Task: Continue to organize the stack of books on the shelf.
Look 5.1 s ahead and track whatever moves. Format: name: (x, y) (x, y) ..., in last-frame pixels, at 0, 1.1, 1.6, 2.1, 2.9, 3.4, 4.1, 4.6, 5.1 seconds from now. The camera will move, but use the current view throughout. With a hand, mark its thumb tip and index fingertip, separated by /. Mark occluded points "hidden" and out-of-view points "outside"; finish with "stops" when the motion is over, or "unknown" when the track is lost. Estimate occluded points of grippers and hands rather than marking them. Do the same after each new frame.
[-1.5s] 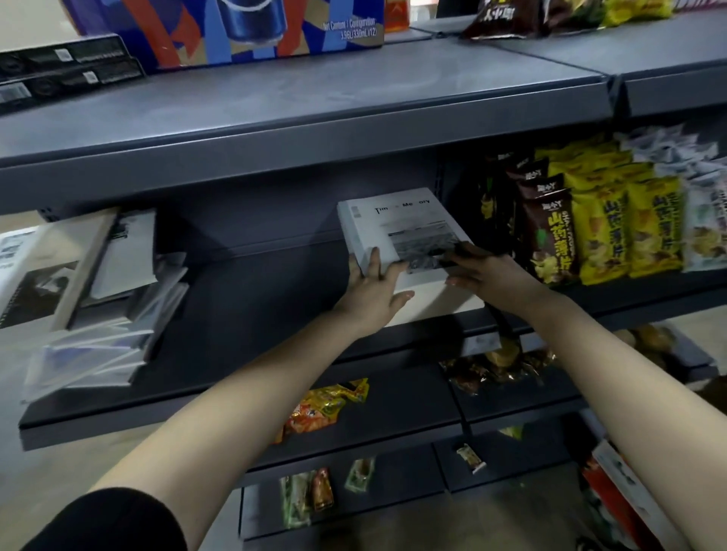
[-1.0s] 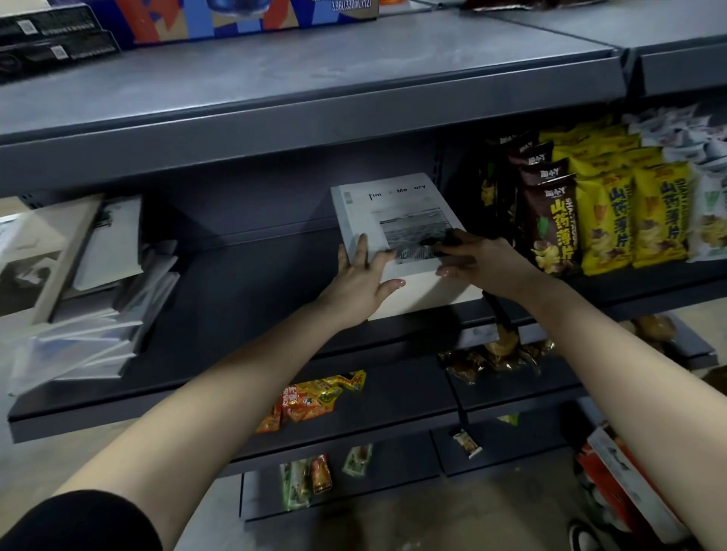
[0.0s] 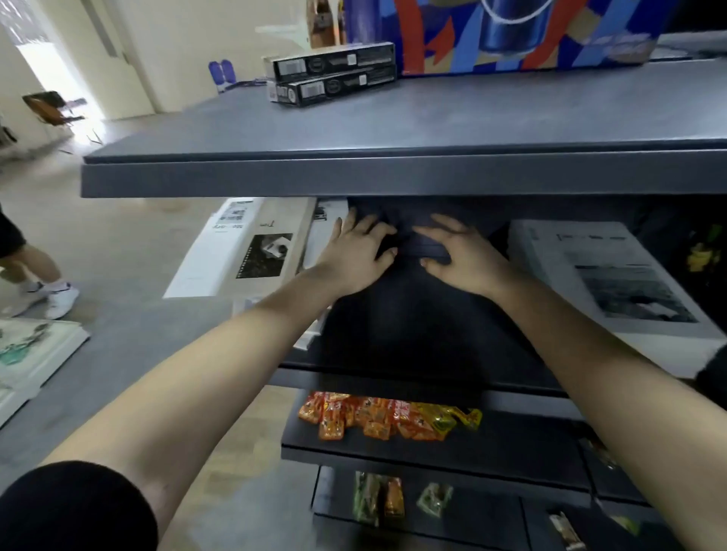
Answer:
white Time & Memory book with two dark photos: (273, 242) (262, 239) (288, 249) (286, 239) (272, 272) (272, 259) (286, 264) (292, 265) (397, 256)
left hand: (392, 249)/(391, 226) (212, 283)/(240, 261) (255, 294)/(281, 270) (257, 270)/(261, 271) (224, 320)/(240, 273) (276, 304)/(268, 302) (257, 342)/(276, 305) (276, 333)/(281, 301) (399, 323)/(394, 292)
right hand: (419, 260)/(414, 223) (301, 285)/(267, 252) (320, 293)/(299, 276) (327, 273)/(315, 252) (298, 299)/(284, 267) (281, 325)/(271, 287) (291, 347)/(285, 291) (300, 333)/(301, 296) (425, 317)/(425, 277)

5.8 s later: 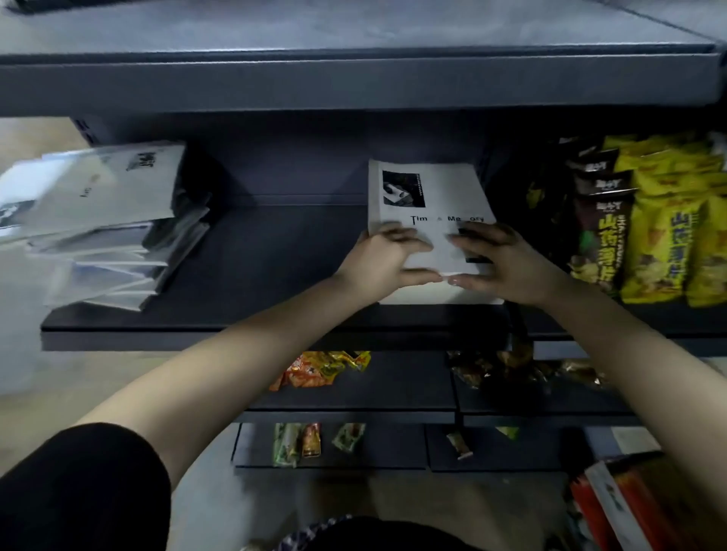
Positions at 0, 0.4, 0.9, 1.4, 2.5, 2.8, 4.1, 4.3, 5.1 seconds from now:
white Time & Memory book with two dark photos: (432, 216) (431, 213) (427, 211) (428, 211) (435, 212) (432, 212) (461, 201) stops
white Time & Memory book with POST stamp picture: (85, 191) (85, 191) (85, 191) (85, 191) (85, 191) (85, 191) (85, 191) (85, 191) (147, 186)
left hand: (437, 278)/(429, 243) (440, 267)/(432, 229) (432, 275)/(412, 221) (384, 209)/(374, 227) (384, 213)/(394, 224) (385, 214)/(399, 221) (290, 193)/(292, 153) (201, 196)/(197, 151) (45, 253)/(59, 198)
right hand: (449, 280)/(449, 233) (450, 271)/(450, 223) (448, 272)/(451, 221) (485, 207)/(488, 200) (500, 204)/(475, 224) (495, 208)/(471, 225) (300, 200)/(311, 160) (211, 199)/(221, 156) (142, 210)/(104, 188)

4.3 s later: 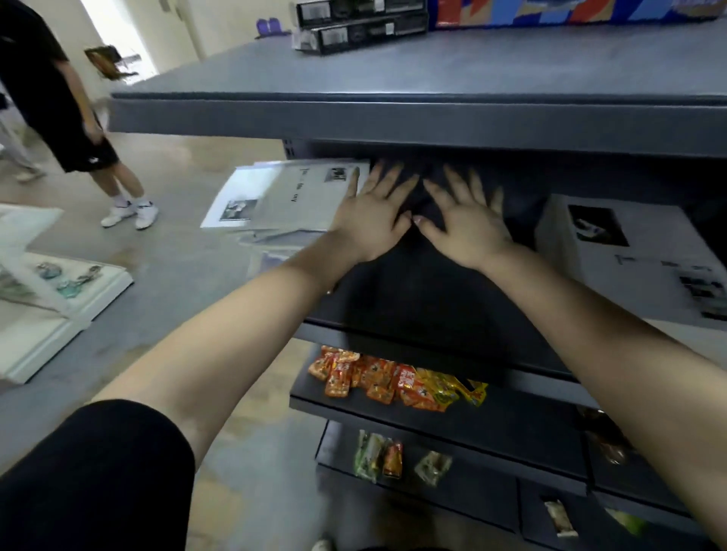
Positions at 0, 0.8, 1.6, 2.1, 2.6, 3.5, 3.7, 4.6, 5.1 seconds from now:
white Time & Memory book with POST stamp picture: (293, 195) (296, 193) (296, 203) (295, 209) (291, 204) (406, 201) (515, 207) (724, 262) (720, 257)
left hand: (403, 214)/(405, 173) (255, 244)/(276, 201) (262, 254)/(256, 241) (236, 267)/(262, 239) (291, 260)/(296, 220) (405, 261)/(403, 237) (496, 269)/(491, 240) (646, 319)/(646, 278) (647, 315)/(644, 274)
right hand: (411, 217)/(422, 178) (339, 219)/(310, 196) (289, 246)/(267, 228) (343, 247)/(316, 213) (309, 264)/(310, 223) (427, 261)/(433, 231) (519, 268)/(525, 235) (673, 328)/(672, 279) (677, 324)/(670, 278)

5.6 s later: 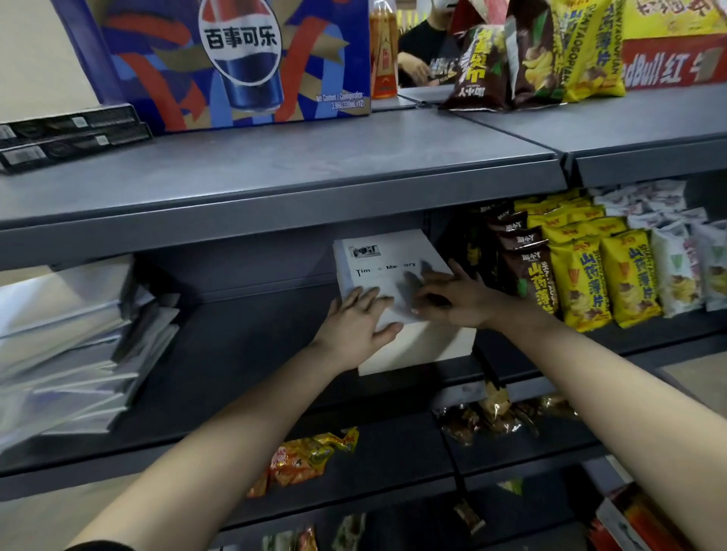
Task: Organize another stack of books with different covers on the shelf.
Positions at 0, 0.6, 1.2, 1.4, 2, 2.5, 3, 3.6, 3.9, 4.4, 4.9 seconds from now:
white Time & Memory book with POST stamp picture: (394, 276) (299, 286) stops
small plastic-covered notebook with blue picture: (59, 294) (59, 294) (59, 294) (59, 294) (81, 295) (90, 299) (96, 317) (82, 313) (82, 313) (159, 300) (279, 329)
left hand: (395, 322)/(388, 295) (164, 323)/(169, 296) outside outside outside/(2, 330) outside/(6, 321) (2, 350)/(44, 323) outside/(10, 340) (38, 384)/(55, 339) (135, 348)/(149, 326) (267, 375)/(274, 352)
right hand: (411, 307)/(403, 289) (193, 321)/(188, 298) (21, 342)/(13, 318) (33, 335)/(34, 305) (62, 329)/(63, 308) (114, 323)/(118, 307) outside/(7, 368) (52, 370)/(54, 328) (62, 367)/(67, 326) (146, 343)/(161, 316) (273, 373)/(279, 354)

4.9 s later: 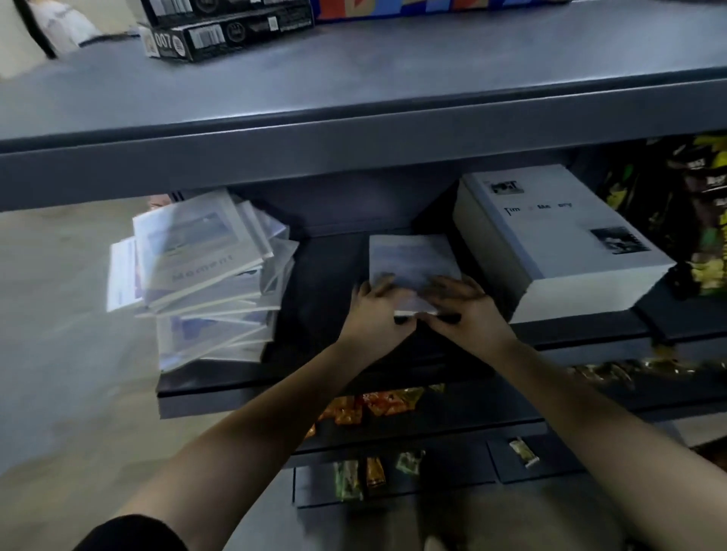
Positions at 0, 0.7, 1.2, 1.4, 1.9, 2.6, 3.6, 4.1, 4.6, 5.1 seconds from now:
small plastic-covered notebook with blue picture: (415, 270) (430, 254) (432, 254) (432, 256) (433, 256) (442, 258) stops
small plastic-covered Moment notebook: (197, 247) (197, 247) (197, 247) (197, 247) (197, 247) (197, 247) (206, 243) (218, 258) (229, 262) (314, 266)
left hand: (412, 317)/(413, 294) (419, 299)/(416, 279) (417, 296)/(422, 280) (416, 297)/(421, 283) (414, 303)/(421, 280) (242, 271)/(210, 229) (193, 308)/(192, 273) (203, 332)/(189, 285) (233, 323)/(191, 285) (331, 319)/(284, 278)
right hand: (422, 316)/(419, 296) (452, 300)/(444, 276) (455, 301)/(452, 279) (449, 303)/(448, 283) (432, 302)/(438, 274) (258, 274)/(234, 227) (280, 276)/(244, 257) (289, 285)/(262, 263) (262, 310)/(256, 270) (346, 327)/(341, 267)

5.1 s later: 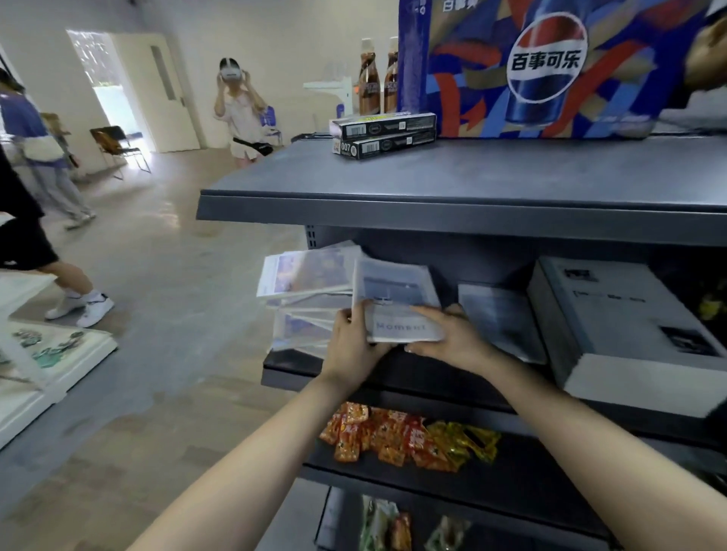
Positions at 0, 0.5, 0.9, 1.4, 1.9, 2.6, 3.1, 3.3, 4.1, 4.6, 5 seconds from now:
small plastic-covered Moment notebook: (396, 300) (496, 321) (496, 339) (498, 317) (498, 316) (496, 315) (495, 317) (496, 317) (488, 312) stops
left hand: (401, 339)/(374, 301) (497, 363)/(477, 324) (490, 378)/(479, 340) (482, 350)/(493, 325) (492, 354)/(485, 326) (490, 356)/(483, 326) (491, 358)/(484, 326) (491, 359)/(485, 327) (358, 302)/(365, 289) (262, 307)/(273, 282) (270, 310)/(284, 289)
right hand: (410, 350)/(417, 305) (511, 367)/(519, 336) (529, 391)/(512, 355) (519, 358)/(523, 340) (521, 366)/(515, 335) (524, 368)/(516, 337) (525, 366)/(512, 338) (522, 366)/(511, 339) (391, 295)/(383, 260) (337, 288)/(316, 272) (340, 289)/(344, 281)

